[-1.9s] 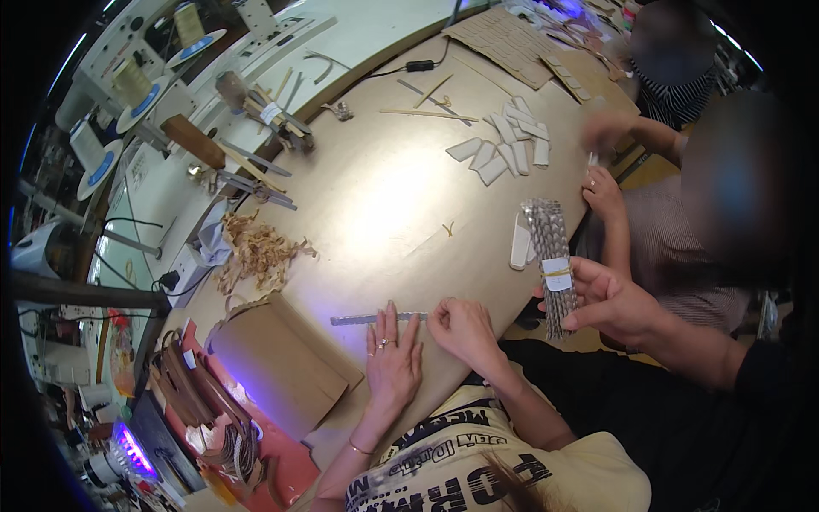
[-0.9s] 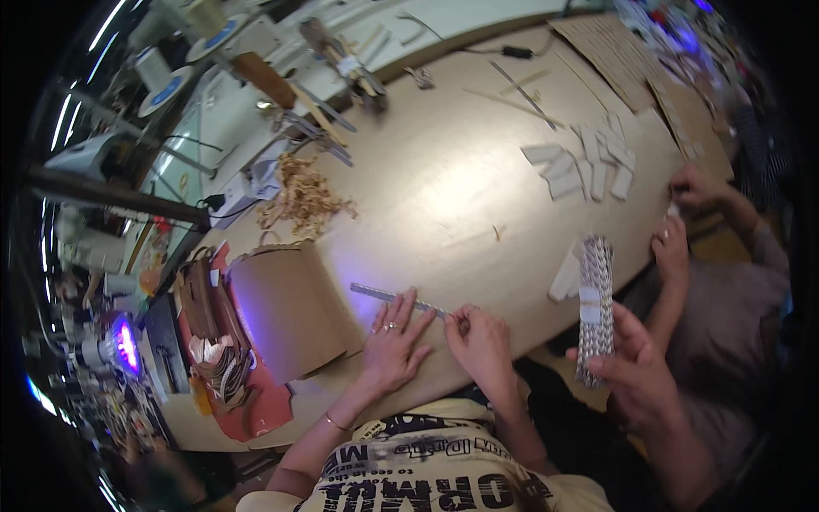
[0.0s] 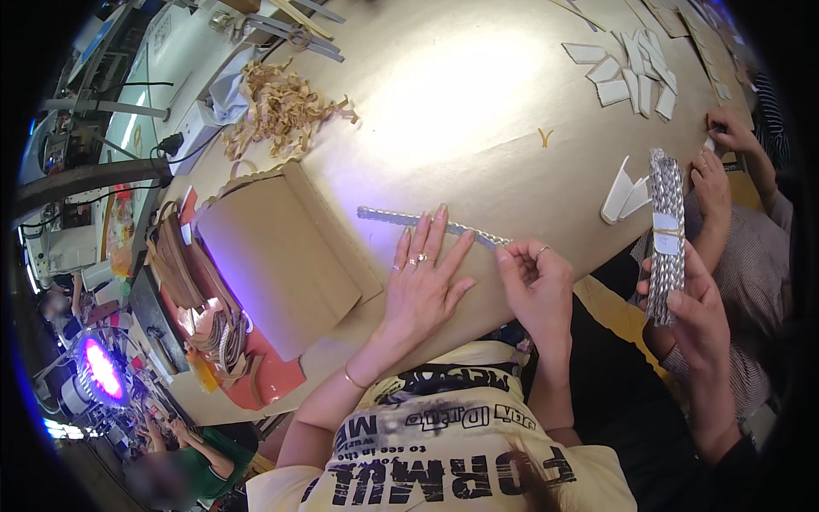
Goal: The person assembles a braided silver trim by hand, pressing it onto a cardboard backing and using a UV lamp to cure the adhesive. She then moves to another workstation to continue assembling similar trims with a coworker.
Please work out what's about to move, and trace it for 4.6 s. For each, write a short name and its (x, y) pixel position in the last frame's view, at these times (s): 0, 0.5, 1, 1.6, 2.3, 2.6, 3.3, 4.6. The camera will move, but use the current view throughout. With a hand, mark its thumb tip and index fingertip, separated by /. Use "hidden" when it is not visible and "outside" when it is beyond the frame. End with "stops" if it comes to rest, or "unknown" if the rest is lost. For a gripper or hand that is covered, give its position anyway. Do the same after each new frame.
braided silver trim strip: (433, 224) (431, 226) (431, 226) (441, 220) (439, 223) (438, 224) (435, 226) (453, 209)
left hand: (472, 280)/(468, 232) (476, 289)/(474, 239) (483, 288)/(486, 241) (492, 279)/(491, 232) (487, 283)/(488, 236) (484, 283)/(484, 235) unknown
right hand: (502, 252)/(507, 256) (506, 248)/(511, 255) (506, 245)/(514, 255) (390, 43)/(385, 8) (459, 186)/(469, 192) (530, 244)/(535, 251) (518, 250)/(523, 253) (527, 238)/(538, 212)

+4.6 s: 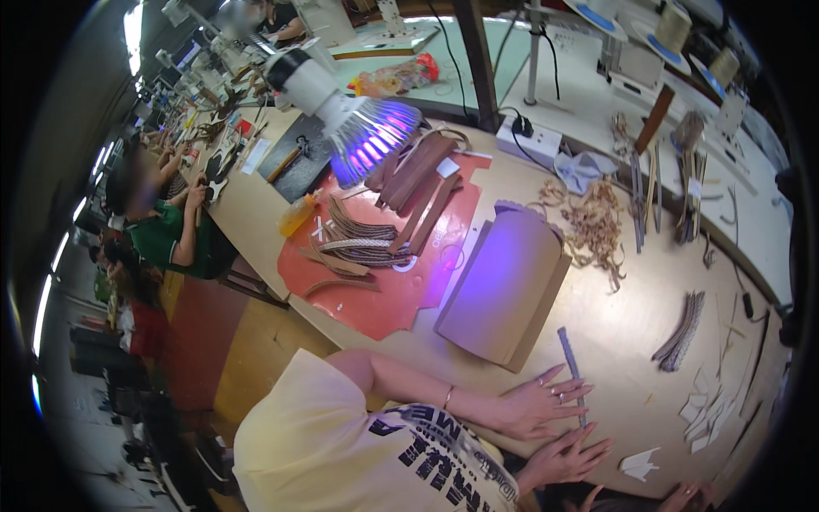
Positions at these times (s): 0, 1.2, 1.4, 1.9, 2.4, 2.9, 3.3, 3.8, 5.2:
braided silver trim strip: (575, 376) (579, 375) (575, 379) (577, 379) (564, 374) (563, 372) (562, 372) (562, 367) (539, 314)
left hand: (556, 433)/(584, 408) (557, 432)/(587, 401) (551, 432)/(583, 401) (553, 433)/(583, 402) (543, 428)/(576, 406) (541, 424)/(573, 403) (539, 424)/(571, 404) (554, 378)/(560, 320) (533, 326)/(545, 325)
right hand: (580, 431)/(597, 425) (583, 429)/(604, 427) (581, 434)/(598, 431) (581, 435)/(594, 432) (563, 432)/(580, 424) (562, 433)/(576, 427) (557, 429)/(572, 420) (561, 427)/(573, 419) (586, 370)/(603, 344)

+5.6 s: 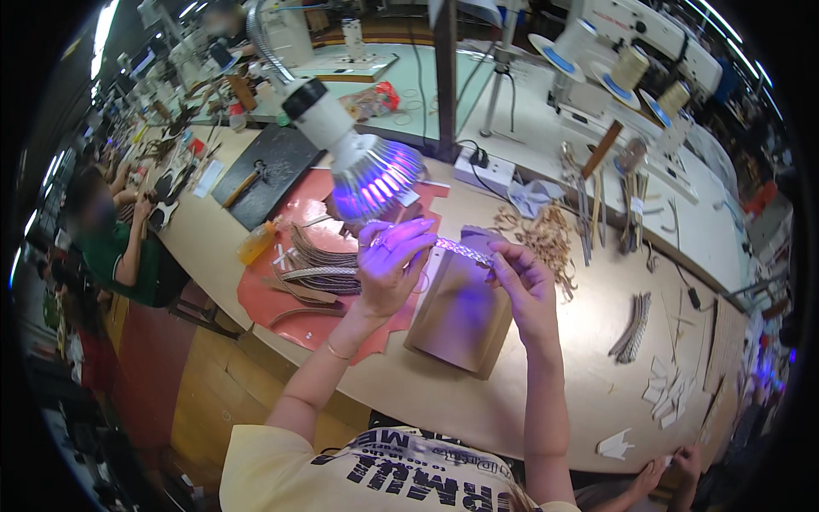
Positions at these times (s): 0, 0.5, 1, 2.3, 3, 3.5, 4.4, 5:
braided silver trim strip: (433, 241) (390, 223) (421, 234) (464, 250) (439, 246) (414, 262) (398, 274) (406, 273)
left hand: (426, 246)/(432, 238) (387, 231)/(377, 229) (417, 246)/(422, 237) (456, 271)/(470, 264) (390, 224)/(393, 207) (369, 222)/(373, 203) (401, 258)/(405, 253) (403, 263)/(406, 257)
right hand: (497, 260)/(491, 245) (458, 227)/(450, 209) (481, 248)/(489, 219) (523, 290)/(532, 263) (499, 276)/(516, 247) (460, 294)/(476, 266) (446, 321)/(453, 303) (445, 320)/(450, 303)

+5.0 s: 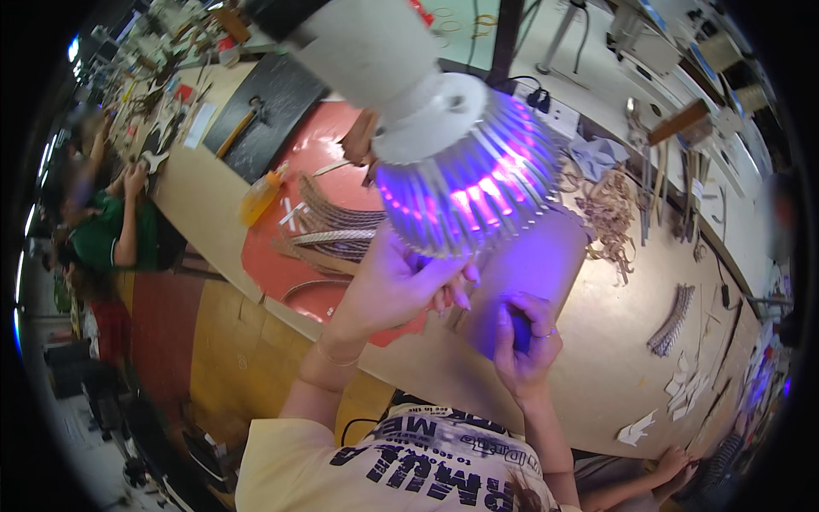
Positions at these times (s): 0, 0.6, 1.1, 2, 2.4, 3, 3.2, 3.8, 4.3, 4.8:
braided silver trim strip: (466, 266) (462, 280) (486, 234) (463, 222) (471, 232) (448, 280) (453, 290) (496, 321) (563, 338) (574, 354)
left hand: (464, 255)/(465, 242) (474, 260)/(479, 256) (487, 242)/(489, 228) (426, 141)/(453, 126) (412, 136)/(427, 115) (384, 216)/(396, 209) (396, 242)/(403, 246) (468, 271)/(487, 270) (558, 337)/(566, 323) (452, 140)/(447, 141)
right hand: (500, 312)/(510, 295) (487, 310)/(494, 297) (500, 307)/(502, 295) (523, 298)/(530, 267) (528, 297)/(501, 259) (511, 327)/(510, 315) (516, 345)/(518, 338) (529, 365)/(536, 345) (553, 349)/(559, 337) (573, 346)/(568, 336)

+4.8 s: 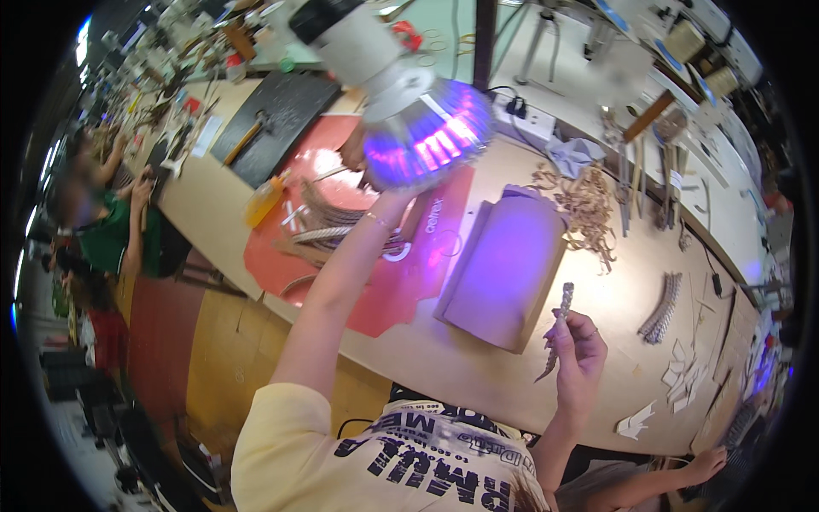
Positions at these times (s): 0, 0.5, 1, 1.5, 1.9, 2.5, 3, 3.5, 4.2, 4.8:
braided silver trim strip: (559, 333) (551, 315) (561, 335) (560, 338) (563, 362) (561, 346) (532, 268) (527, 218) (525, 209) (439, 204)
left hand: (440, 150)/(436, 151) (426, 152)/(419, 147) (427, 146)/(424, 136) (427, 144)/(426, 135) (417, 144)/(416, 140) (432, 151)/(430, 143) (435, 153)/(433, 148) (437, 148)/(434, 145) (394, 144)/(398, 144) (415, 166)/(421, 158)
right hand: (558, 325)/(553, 316) (552, 316)/(547, 304) (564, 341)/(559, 329) (563, 343)/(560, 330) (569, 350)/(561, 343) (568, 328)/(560, 319) (552, 238)/(545, 234) (551, 183)/(549, 189) (550, 174)/(549, 179) (433, 159)/(433, 161)

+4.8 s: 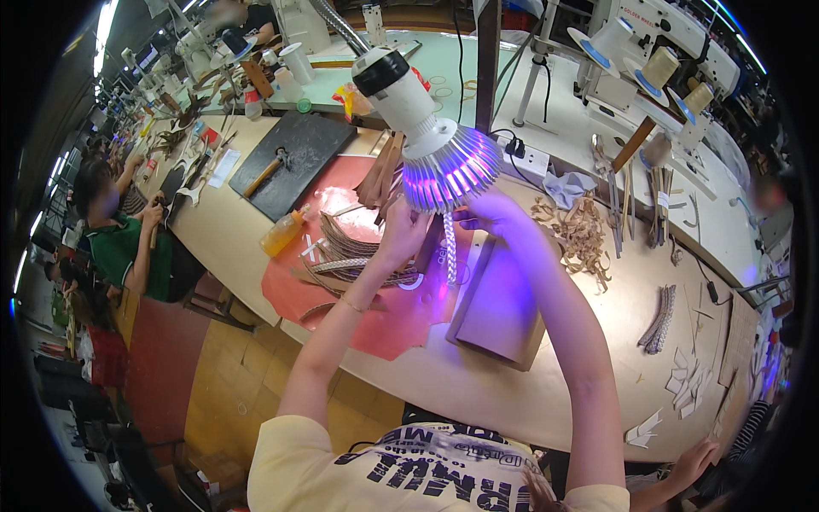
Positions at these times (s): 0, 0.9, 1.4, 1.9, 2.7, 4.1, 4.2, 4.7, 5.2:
braided silver trim strip: (449, 237) (432, 200) (574, 393) (563, 396) (576, 410) (602, 385) (607, 385) (605, 385) (584, 405)
flat brown backing strip: hidden hidden (536, 423) (492, 376) (428, 377) (422, 357) (423, 360) (425, 380) (421, 387)
left hand: (427, 203)/(431, 196) (298, 267)/(291, 226) (517, 421)/(526, 413) (469, 336)/(471, 333) (414, 339)/(407, 333) (406, 316)/(402, 304) (409, 317)/(405, 305) (422, 332)/(420, 323) (425, 360)/(423, 353)
right hand: (443, 196)/(443, 198) (429, 189)/(434, 188) (589, 373)/(581, 361) (585, 380)/(578, 373) (591, 385)/(584, 383) (607, 361)/(598, 363) (612, 359)/(604, 362) (615, 366)/(608, 368) (595, 386)/(584, 388)

